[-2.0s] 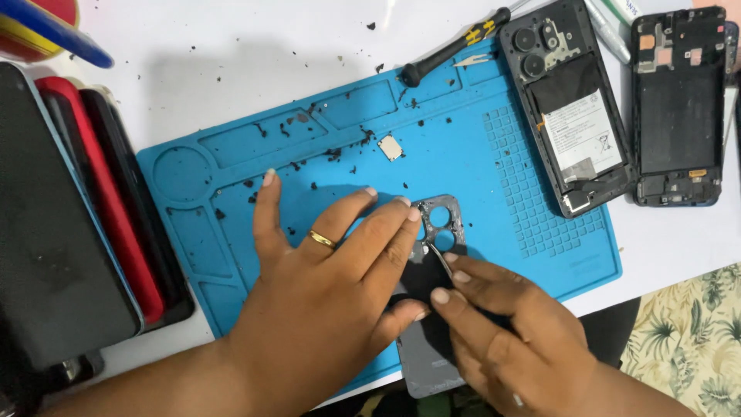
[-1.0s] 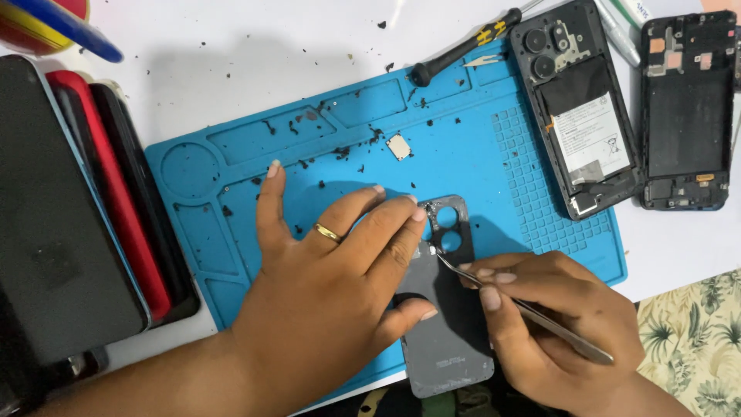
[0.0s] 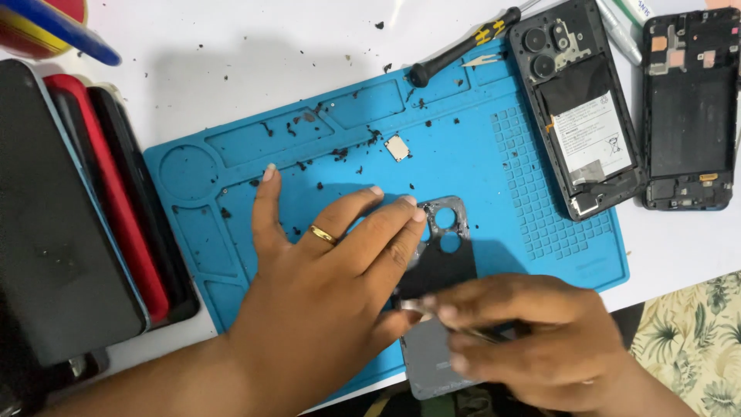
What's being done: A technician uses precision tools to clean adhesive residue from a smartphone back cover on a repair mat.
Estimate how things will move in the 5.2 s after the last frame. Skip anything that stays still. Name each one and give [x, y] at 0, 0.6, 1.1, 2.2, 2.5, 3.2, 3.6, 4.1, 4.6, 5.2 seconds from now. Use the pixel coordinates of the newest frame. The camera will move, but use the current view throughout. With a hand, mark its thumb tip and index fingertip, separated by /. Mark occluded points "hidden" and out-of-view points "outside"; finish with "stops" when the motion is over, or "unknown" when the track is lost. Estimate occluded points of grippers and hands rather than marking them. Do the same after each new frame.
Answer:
curved metal tweezers: [498, 339] [512, 296] [558, 293] [551, 329] [572, 339] [544, 323] [579, 393] [598, 373] [620, 300] [611, 261]
left hand: [411, 305]/[419, 219] [425, 317]/[417, 218] [427, 316]/[418, 221] [453, 295]/[454, 280] [446, 338]/[464, 330] [429, 327]/[425, 328] [448, 394]/[425, 375] [424, 356]/[404, 373] [417, 256]/[373, 287] [438, 336]/[405, 229]
right hand: [505, 363]/[456, 363] [478, 285]/[467, 277] [522, 273]/[534, 253] [495, 331]/[525, 303] [522, 353]/[548, 327] [537, 315]/[547, 305] outside/[512, 364] [560, 372]/[529, 376] [586, 280]/[576, 282] [577, 251]/[611, 227]

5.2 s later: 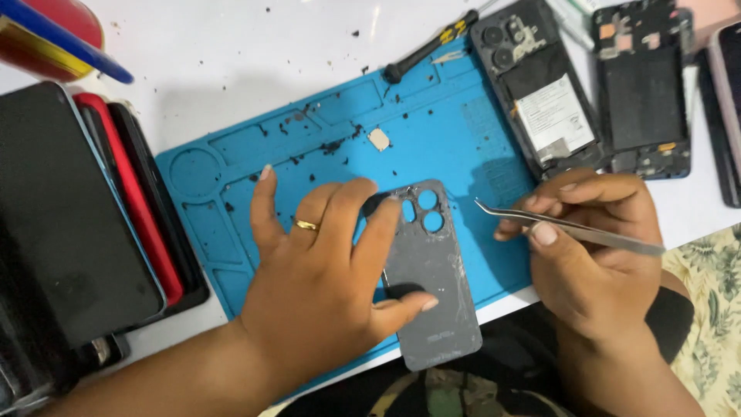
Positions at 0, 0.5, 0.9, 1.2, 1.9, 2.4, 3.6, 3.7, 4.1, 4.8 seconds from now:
gray phone back cover: [424, 276] [426, 283] [423, 279] [411, 290] [362, 285] [349, 258] stops
curved metal tweezers: [568, 228] [573, 223] [566, 221] [565, 225] [564, 230] [519, 284] [494, 290] [494, 273] [520, 276] [511, 281]
left hand: [428, 315]/[388, 214] [425, 307]/[415, 225] [434, 400]/[483, 319] outside/[484, 357] [398, 315]/[398, 234] [378, 276]/[400, 233] [383, 255]/[388, 244] [382, 258]/[391, 242] [377, 265]/[387, 244] [382, 262]/[389, 243]
right hand: [539, 223]/[567, 199] [550, 221]/[571, 198] [542, 218]/[556, 198] [540, 219]/[554, 200] [546, 232]/[550, 218] [481, 276]/[491, 285] [447, 304]/[435, 290] [470, 313]/[450, 270] [478, 264]/[478, 267] [476, 271]/[466, 274]

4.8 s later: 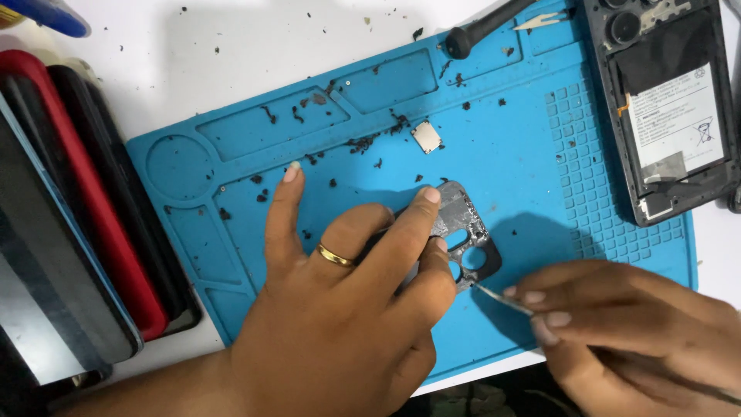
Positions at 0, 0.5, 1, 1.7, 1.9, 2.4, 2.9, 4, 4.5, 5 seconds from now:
curved metal tweezers: [602, 350] [595, 351] [600, 354] [638, 326] [641, 303] [601, 310] [559, 323] [630, 341] [618, 369] [731, 339]
left hand: [423, 295]/[435, 273] [421, 295]/[434, 275] [411, 300]/[435, 272] [411, 311]/[439, 262] [412, 317]/[453, 260] [416, 313]/[451, 265] [440, 286]/[454, 269] [454, 261]/[443, 257] [486, 380]/[473, 366] [448, 310]/[443, 320]
right hand: [549, 323]/[536, 325] [517, 318]/[518, 332] [522, 317]/[525, 329] [578, 290]/[591, 293] [580, 282]/[625, 278] [542, 289]/[565, 306] [514, 328]/[485, 290] [558, 334]/[588, 312] [537, 387]/[561, 353] [719, 326]/[732, 325]

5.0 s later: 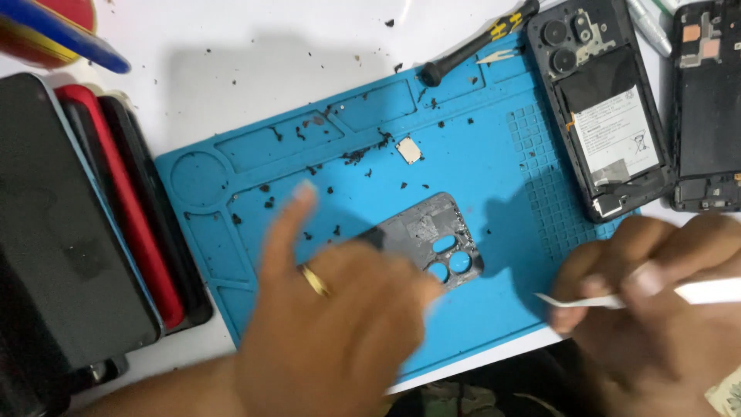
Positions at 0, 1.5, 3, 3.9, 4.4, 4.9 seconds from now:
gray phone back cover: [375, 271] [374, 265] [371, 267] [363, 234] stops
curved metal tweezers: [643, 299] [561, 293] [576, 287] [563, 315] [561, 318] [580, 300]
left hand: [419, 284]/[419, 298] [434, 302]/[449, 241] [426, 289]/[451, 248] [438, 303]/[448, 264] [434, 302]/[449, 262] [398, 268]/[440, 232]
right hand: [631, 288]/[645, 289] [503, 269]/[531, 292] [520, 275]/[548, 280] [520, 306]/[521, 302] [519, 308]/[516, 306] [524, 290]/[540, 280]

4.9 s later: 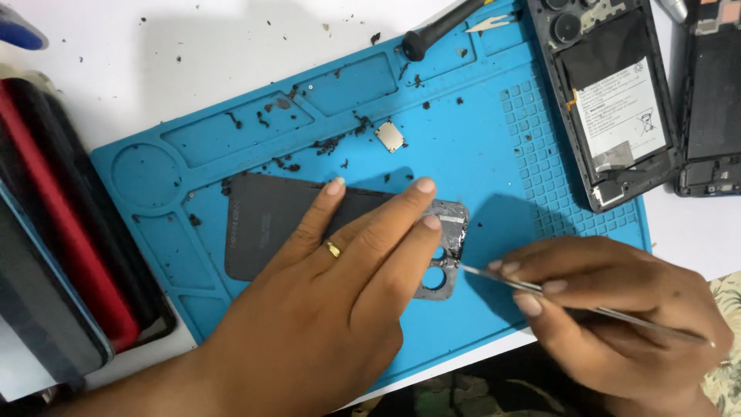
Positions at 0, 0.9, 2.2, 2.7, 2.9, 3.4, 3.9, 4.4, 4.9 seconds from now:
curved metal tweezers: [587, 306] [542, 310] [548, 308] [547, 308] [555, 313] [553, 308] [549, 305] [565, 310] [585, 329]
left hand: [385, 274]/[432, 234] [379, 292]/[423, 225] [381, 291]/[421, 220] [384, 294]/[420, 220] [385, 298]/[421, 223] [385, 298]/[420, 223] [385, 297]/[421, 223] [385, 296]/[420, 225] [433, 318]/[433, 306]
right hand: [524, 293]/[543, 284] [505, 301]/[490, 302] [484, 287]/[499, 302] [490, 289]/[503, 302] [488, 294]/[509, 313] [487, 293]/[503, 302] [486, 289]/[503, 304] [498, 309]/[522, 305] [523, 340]/[545, 316]

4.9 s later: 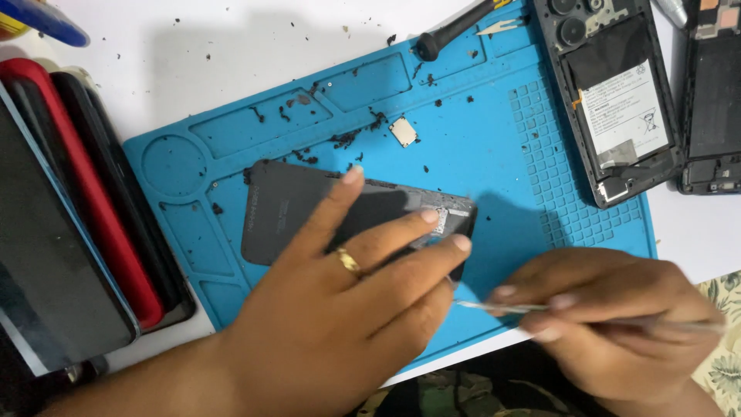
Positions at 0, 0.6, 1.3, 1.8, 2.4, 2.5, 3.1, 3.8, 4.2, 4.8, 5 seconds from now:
curved metal tweezers: [588, 316] [594, 317] [601, 282] [585, 286] [566, 292] [565, 293] [548, 286] [538, 286] [540, 274] [538, 264] [537, 252]
left hand: [444, 302]/[444, 292] [460, 330]/[466, 311] [377, 271]/[369, 282] [419, 280]/[410, 216] [418, 281]/[409, 216] [419, 280]/[408, 215] [418, 278]/[411, 216] [413, 251]/[414, 212] [416, 248]/[414, 213] [417, 262]/[414, 213] [419, 265]/[413, 210]
right hand: [528, 328]/[549, 303] [546, 332]/[566, 299] [583, 281]/[591, 264] [539, 290]/[604, 285] [522, 292]/[566, 295] [524, 294]/[563, 296] [505, 294]/[523, 291] [490, 298]/[500, 295] [495, 287]/[501, 285] [494, 279]/[499, 266] [484, 263]/[507, 263]

